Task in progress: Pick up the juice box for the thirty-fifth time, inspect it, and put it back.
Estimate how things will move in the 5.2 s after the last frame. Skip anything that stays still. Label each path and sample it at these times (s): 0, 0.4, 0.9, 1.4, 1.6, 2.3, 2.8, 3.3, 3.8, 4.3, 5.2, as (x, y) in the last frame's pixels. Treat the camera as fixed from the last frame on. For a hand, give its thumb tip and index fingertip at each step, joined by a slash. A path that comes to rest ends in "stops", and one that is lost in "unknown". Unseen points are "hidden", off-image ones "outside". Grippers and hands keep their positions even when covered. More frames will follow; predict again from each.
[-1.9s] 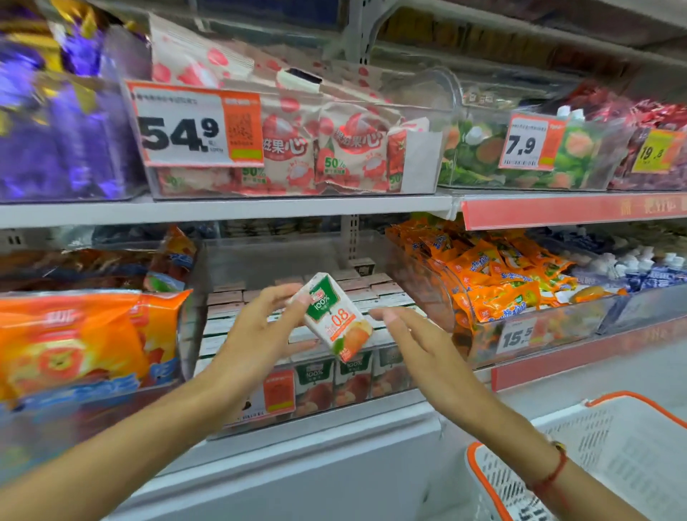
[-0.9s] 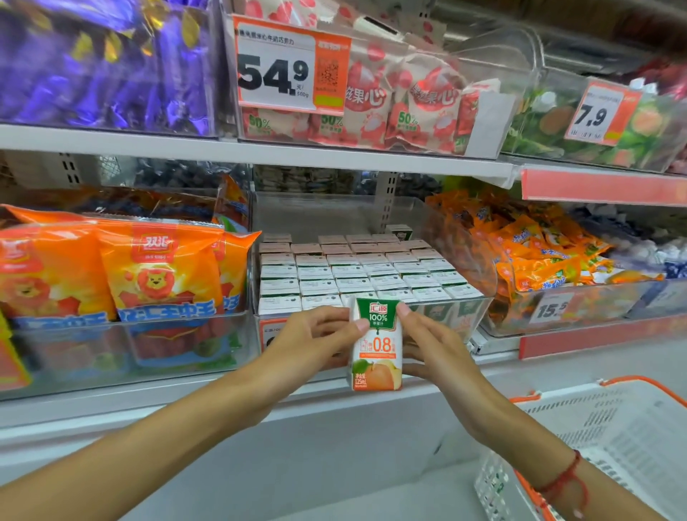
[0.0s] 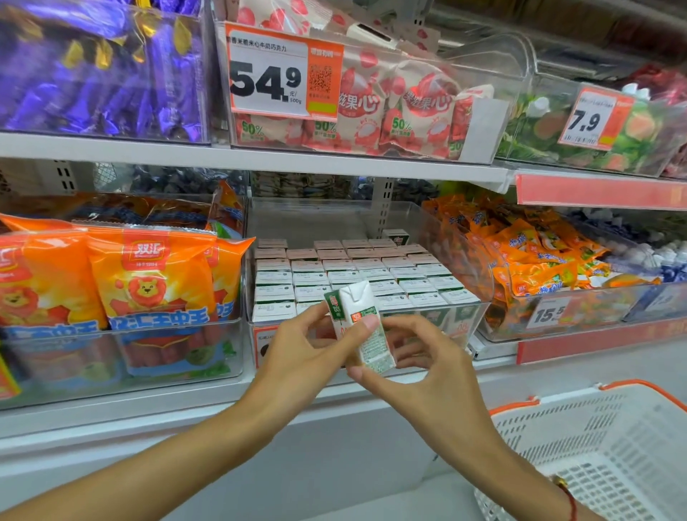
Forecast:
peach juice box: (361, 329) (363, 332) (372, 321) (389, 321) (391, 316) (375, 349) (380, 325) (356, 319) (383, 316) (375, 318) (383, 313)
left hand: (373, 320)/(371, 301) (363, 313)/(368, 307) (369, 321)/(361, 295) (371, 343)/(382, 288) (372, 341)/(385, 292) (362, 311)/(361, 323) (349, 295)/(353, 296) (360, 297)/(362, 295) (368, 337)/(372, 282) (362, 295)/(354, 285) (372, 324)/(362, 286)
right hand: (348, 372)/(368, 325) (381, 347)/(365, 329) (363, 365)/(382, 310) (418, 314)/(397, 311) (422, 313)/(401, 308) (389, 328)/(368, 340) (372, 351)/(387, 322) (369, 355)/(357, 329) (415, 313)/(394, 311) (406, 309)/(386, 287) (401, 319)/(386, 290)

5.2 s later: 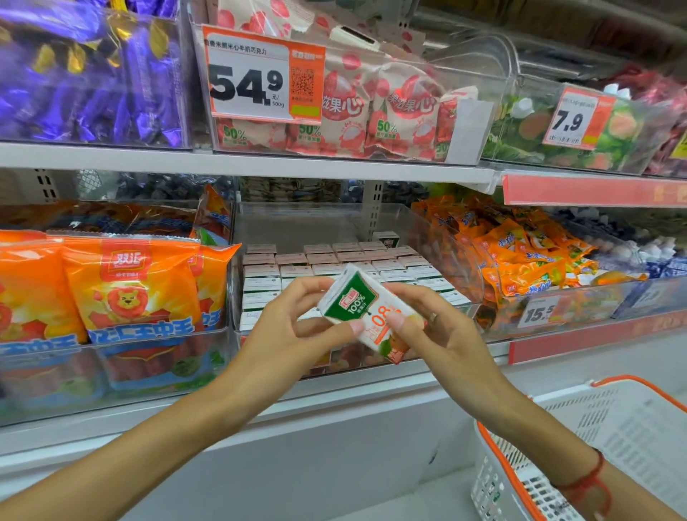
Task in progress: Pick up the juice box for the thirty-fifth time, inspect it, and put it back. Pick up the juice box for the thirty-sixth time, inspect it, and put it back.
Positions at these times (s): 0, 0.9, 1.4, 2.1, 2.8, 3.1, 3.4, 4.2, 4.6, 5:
peach juice box: (370, 314) (393, 222) (400, 243) (394, 242) stops
apple juice box: (385, 238) (385, 238) (385, 238) (385, 238) (382, 213) (389, 239) (381, 344) (351, 331) (347, 337) (357, 328)
left hand: (362, 324)/(351, 286) (390, 229)/(386, 206) (396, 243)/(396, 235) (380, 238)/(370, 238) (365, 190)/(368, 198) (352, 207)/(366, 211) (350, 295)/(368, 301) (342, 322)/(329, 311) (354, 323)/(330, 319) (347, 320)/(351, 318)
right hand: (391, 318)/(375, 289) (416, 289)/(400, 275) (416, 294)/(402, 281) (412, 297)/(404, 289) (413, 297)/(404, 283) (429, 258)/(409, 250) (384, 300)/(362, 314) (370, 344)/(363, 320) (366, 352)/(359, 332) (360, 359)/(366, 320)

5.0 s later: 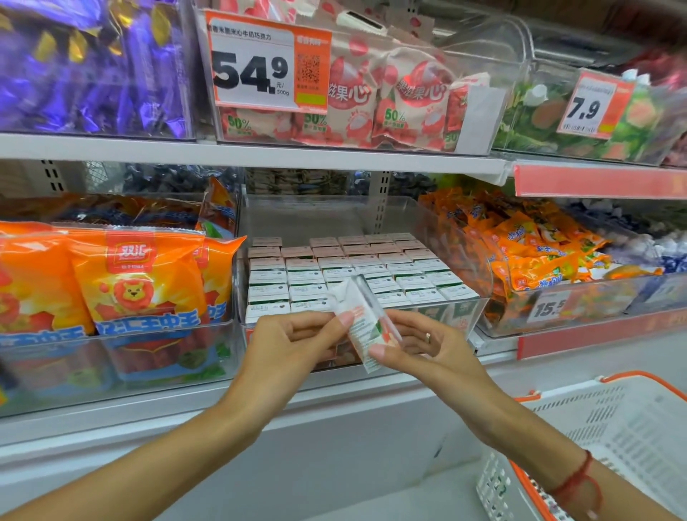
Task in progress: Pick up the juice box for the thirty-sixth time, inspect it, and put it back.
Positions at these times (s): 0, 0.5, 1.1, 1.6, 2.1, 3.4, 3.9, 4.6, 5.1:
apple juice box: (364, 323) (359, 315) (360, 324) (376, 333) (360, 309) (377, 296) (379, 331) (382, 213) (392, 212)
left hand: (353, 315)/(358, 313) (352, 312)/(354, 303) (373, 333)/(351, 287) (375, 361)/(375, 300) (355, 300)/(353, 276) (361, 290)/(347, 265) (381, 350)/(381, 305) (377, 216)/(368, 199) (393, 221)/(387, 202)
right hand: (367, 355)/(372, 315) (379, 342)/(361, 319) (372, 337)/(362, 309) (403, 320)/(385, 317) (373, 349)/(373, 290) (370, 350)/(395, 289) (393, 344)/(399, 304) (416, 284)/(408, 264) (423, 276)/(407, 267)

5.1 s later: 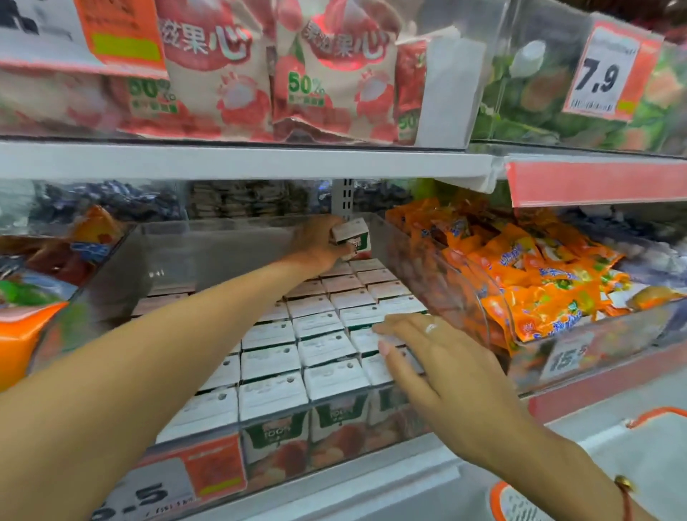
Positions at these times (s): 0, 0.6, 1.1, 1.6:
apple juice box: (352, 237) (358, 248) (364, 253) (361, 259)
left hand: (353, 249)/(345, 225) (354, 253)/(352, 232) (357, 261)/(356, 245) (351, 261)/(353, 259)
right hand: (383, 342)/(364, 321) (383, 350)/(365, 328) (390, 347)/(366, 327) (377, 390)/(359, 333)

